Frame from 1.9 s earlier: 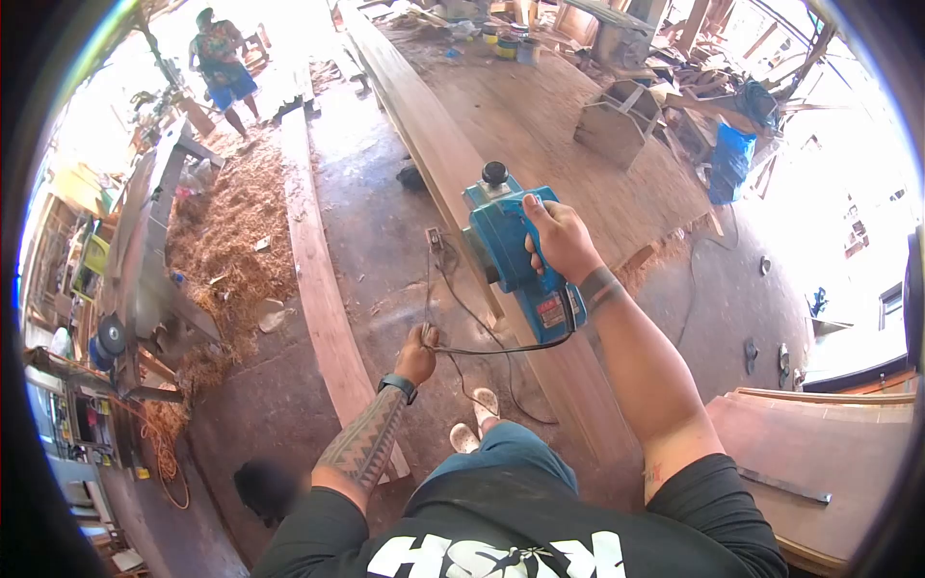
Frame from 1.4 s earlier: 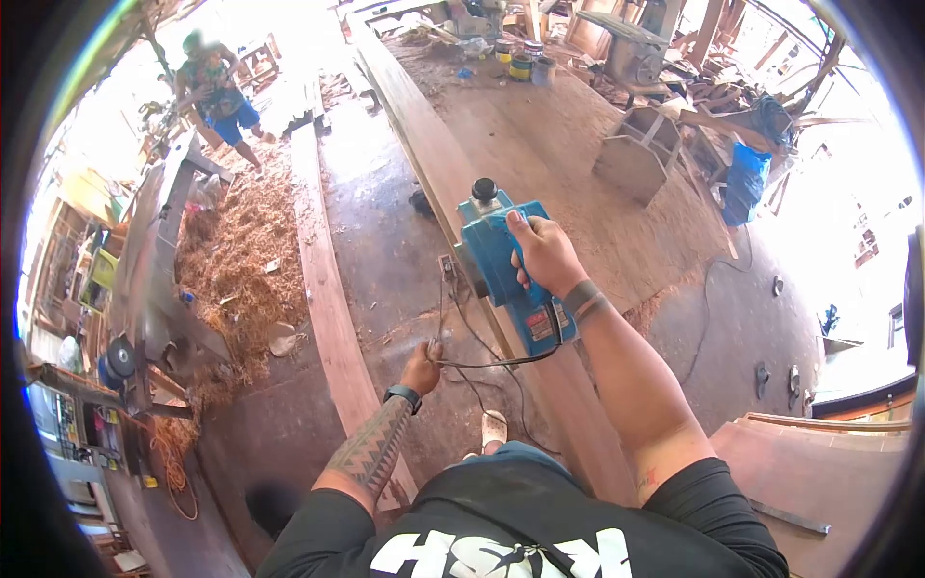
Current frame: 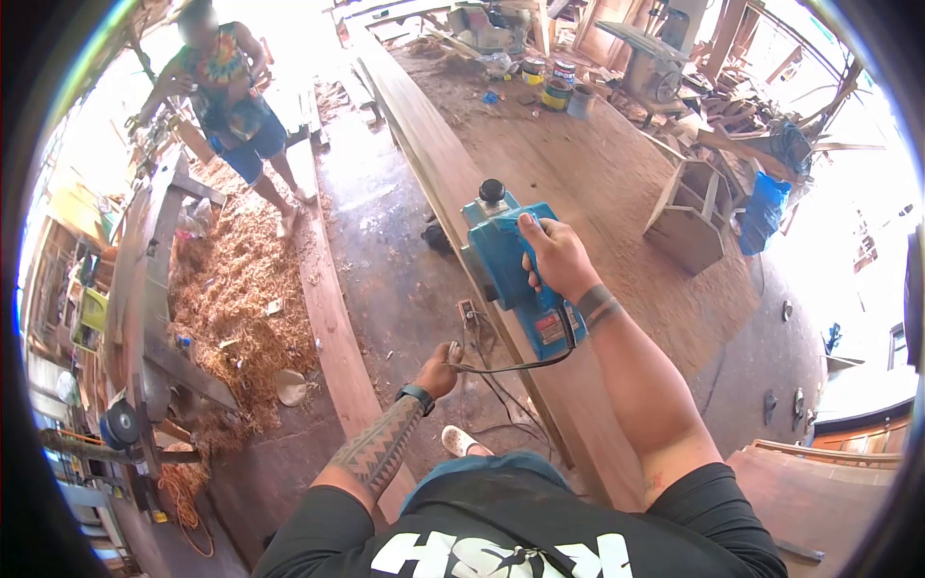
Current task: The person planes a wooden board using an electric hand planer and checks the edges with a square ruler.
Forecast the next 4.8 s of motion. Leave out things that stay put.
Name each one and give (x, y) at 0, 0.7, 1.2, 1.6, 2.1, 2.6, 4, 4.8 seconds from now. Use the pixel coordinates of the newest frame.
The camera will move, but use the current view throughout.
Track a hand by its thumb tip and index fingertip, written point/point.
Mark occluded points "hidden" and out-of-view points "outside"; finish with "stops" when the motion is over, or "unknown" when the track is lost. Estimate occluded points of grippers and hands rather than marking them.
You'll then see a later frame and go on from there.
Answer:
blue electric hand planer: (520, 270) (482, 207) (460, 162) (441, 132) (420, 103) (401, 80) (378, 47) (369, 36)
black power cord: (488, 370) (464, 326) (462, 291) (447, 258) (430, 222) (409, 185) (392, 144) (383, 117)
left hand: (458, 349)/(454, 346) (442, 306)/(440, 310) (439, 276)/(438, 279) (428, 260)/(427, 264) (413, 228)/(413, 231) (388, 189)/(391, 190) (376, 147)/(379, 152) (369, 121)/(371, 127)
right hand: (523, 214)/(524, 249) (484, 157)/(487, 191) (460, 121)/(465, 149) (437, 95)/(442, 120) (418, 71)/(421, 93) (402, 54)/(404, 72) (377, 31)/(380, 44) (370, 22)/(372, 34)

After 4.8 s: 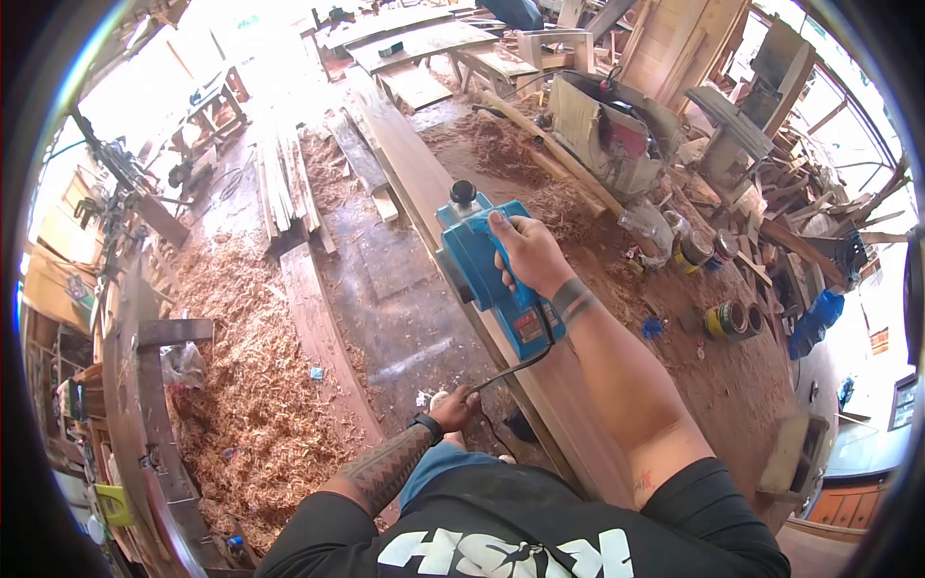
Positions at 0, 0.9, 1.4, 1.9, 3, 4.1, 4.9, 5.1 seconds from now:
blue electric hand planer: (497, 269) (428, 172) (413, 139) (387, 110) (348, 76) (434, 422) outside outside
steel square ruler with yellow handle: hidden hidden hidden hidden hidden hidden (506, 537) outside
black power cord: (496, 379) (456, 318) (436, 279) (419, 247) (382, 191) (426, 467) stops
left hand: (478, 396)/(473, 389) (433, 331)/(433, 329) (419, 295)/(417, 296) (405, 268)/(405, 271) (375, 214)/(378, 223) (419, 298)/(423, 295) (501, 535)/(507, 521) outside
right hand: (493, 214)/(497, 248) (432, 137)/(438, 167) (405, 109)/(411, 136) (383, 86)/(390, 108) (346, 51)/(351, 67) (417, 464)/(434, 481) outside outside

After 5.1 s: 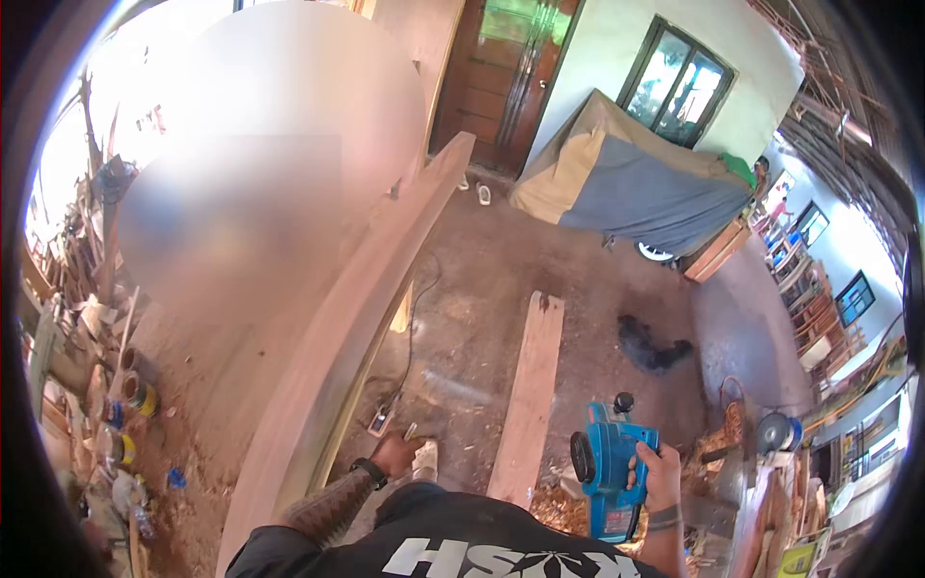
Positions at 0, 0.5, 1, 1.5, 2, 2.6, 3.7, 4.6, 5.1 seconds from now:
blue electric hand planer: (616, 468) (626, 338) (621, 235) (552, 175) (426, 137) (330, 208) stops
steel square ruler with yellow handle: (409, 435) (468, 201) (425, 152) (417, 150) (387, 157) (378, 164) (419, 145) (438, 156) (439, 152)
black power cord: (466, 515) (466, 515) (466, 515) (466, 515) (466, 515) (365, 234) (388, 243) stops
left hand: (419, 440)/(415, 448) (465, 228)/(457, 219) (433, 175)/(425, 168) (431, 172)/(425, 161) (416, 171)/(407, 164) (407, 171)/(402, 167) (433, 156)/(428, 154) (447, 164)/(432, 165) (447, 157)/(434, 160)
right hand: (639, 443)/(637, 452) (644, 303)/(643, 313) (619, 209)/(622, 216) (545, 163)/(548, 162) (431, 134)/(425, 133) (323, 188)/(319, 191) (506, 154)/(506, 157) (519, 191)/(519, 199) (518, 191)/(518, 199)

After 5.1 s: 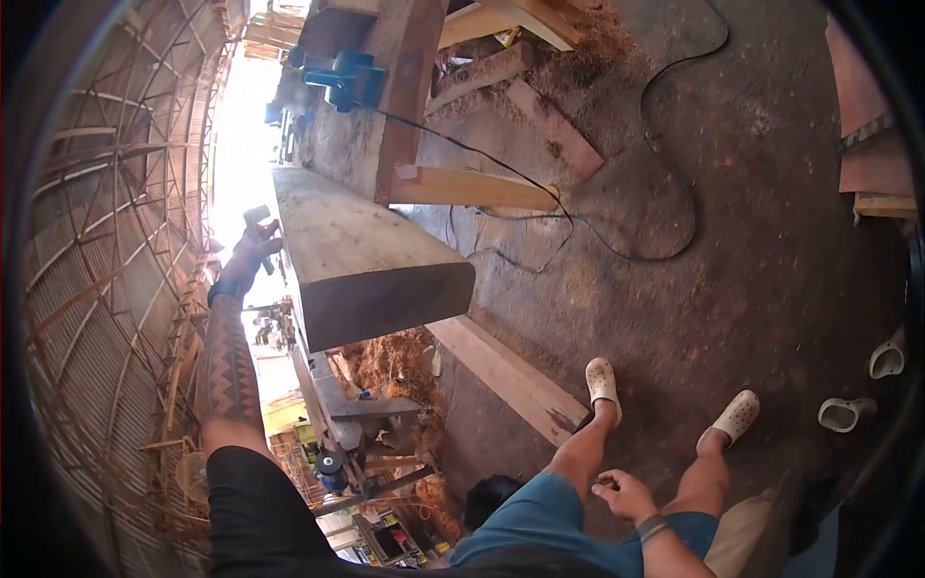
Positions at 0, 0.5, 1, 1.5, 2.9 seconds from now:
right hand: (594, 489)/(602, 480) (599, 487)/(606, 479) (593, 481)/(597, 474) (563, 470)/(570, 461) (562, 467)/(567, 460)

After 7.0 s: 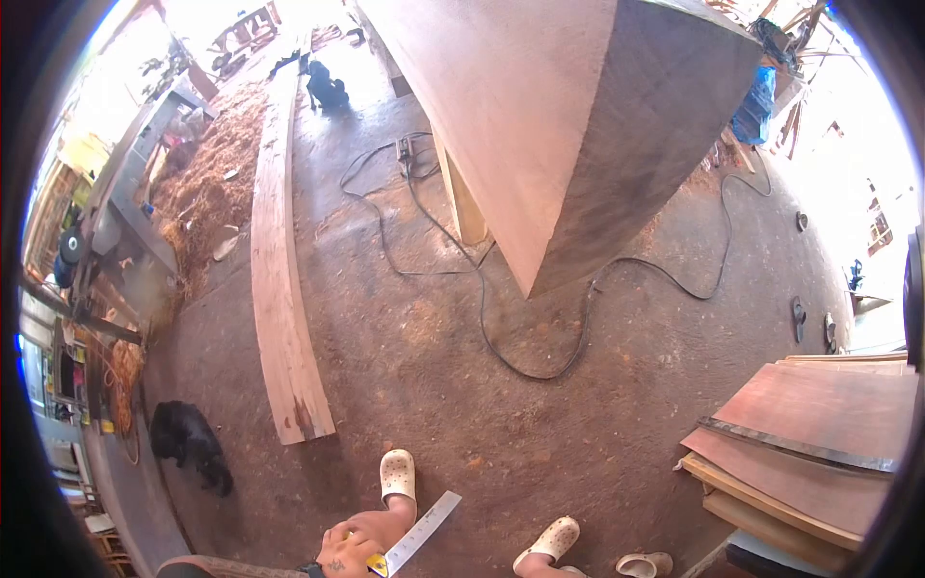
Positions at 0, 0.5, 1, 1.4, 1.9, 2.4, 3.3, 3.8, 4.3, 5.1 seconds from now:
blue electric hand planer: hidden hidden outside outside hidden hidden (422, 374) (256, 369) (523, 474) (583, 400)
steel square ruler with yellow handle: hidden hidden (358, 539) (309, 471) hidden hidden (169, 425) (218, 469) (327, 535) (472, 504)
black power cord: (535, 377) (535, 377) (535, 377) (535, 377) hidden hidden (439, 274) (503, 340) (457, 380) (538, 381)

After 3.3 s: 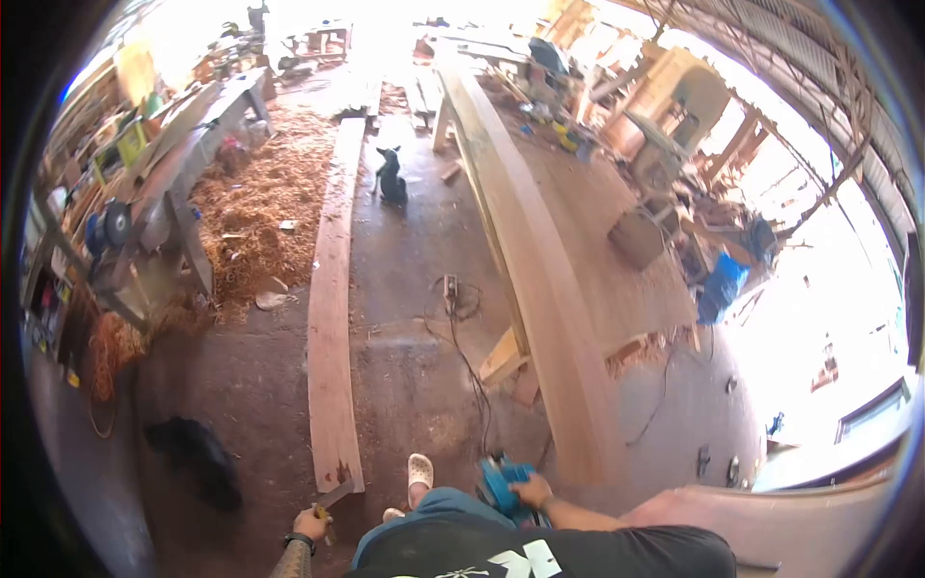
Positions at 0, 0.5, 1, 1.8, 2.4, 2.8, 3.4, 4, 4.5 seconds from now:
blue electric hand planer: (507, 487) (471, 490) (542, 524) (546, 498) (512, 516) (521, 514) (511, 515) (476, 514) (427, 455)
steel square ruler with yellow handle: (331, 500) (366, 525) (424, 557) (489, 544) (496, 533) (497, 534) (484, 531) (435, 550) (378, 506)
black power cord: (484, 419) (536, 476) (502, 485) (520, 483) (520, 483) (520, 483) (520, 483) (507, 485) (495, 408)
left hand: (332, 521)/(325, 518) (363, 543)/(362, 540) (435, 569)/(431, 566) (493, 538)/(491, 539) (508, 533)/(503, 533) (503, 532)/(501, 530) (499, 532)/(491, 528) (464, 559)/(456, 555) (378, 542)/(371, 540)
right hand: (511, 488)/(518, 482) (481, 499)/(480, 484) (535, 529)/(537, 524) (530, 517)/(540, 507) (500, 521)/(508, 518) (504, 520)/(513, 517) (500, 520)/(507, 516) (464, 517)/(474, 508) (416, 440)/(422, 445)

